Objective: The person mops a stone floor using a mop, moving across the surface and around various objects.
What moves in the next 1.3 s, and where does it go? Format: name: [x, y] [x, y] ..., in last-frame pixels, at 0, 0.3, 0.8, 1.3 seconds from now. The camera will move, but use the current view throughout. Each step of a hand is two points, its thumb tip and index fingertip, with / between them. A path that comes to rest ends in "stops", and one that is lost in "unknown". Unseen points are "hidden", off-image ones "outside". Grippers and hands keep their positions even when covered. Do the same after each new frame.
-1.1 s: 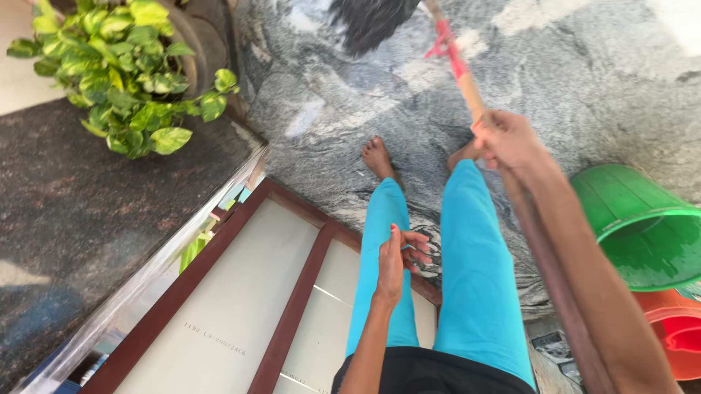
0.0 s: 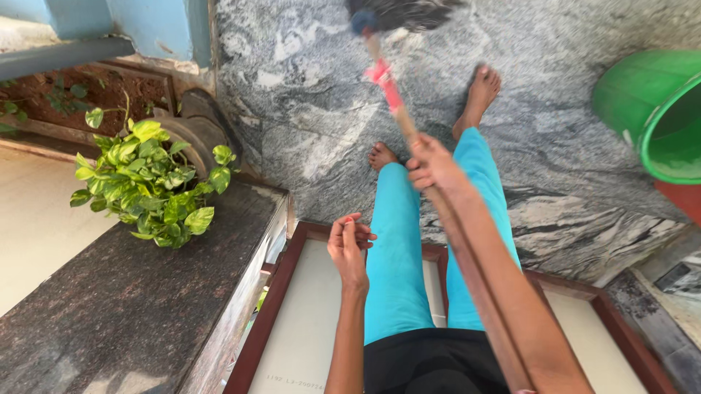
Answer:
wooden-handled string mop: [403, 120] [344, 210] [385, 209] [564, 103]
left hand: [349, 222]/[360, 217] [311, 261]/[322, 257] [342, 255]/[352, 250] [401, 219]/[409, 216]
right hand: [416, 146]/[415, 136] [349, 236]/[354, 221] [392, 234]/[396, 212] [563, 146]/[567, 126]

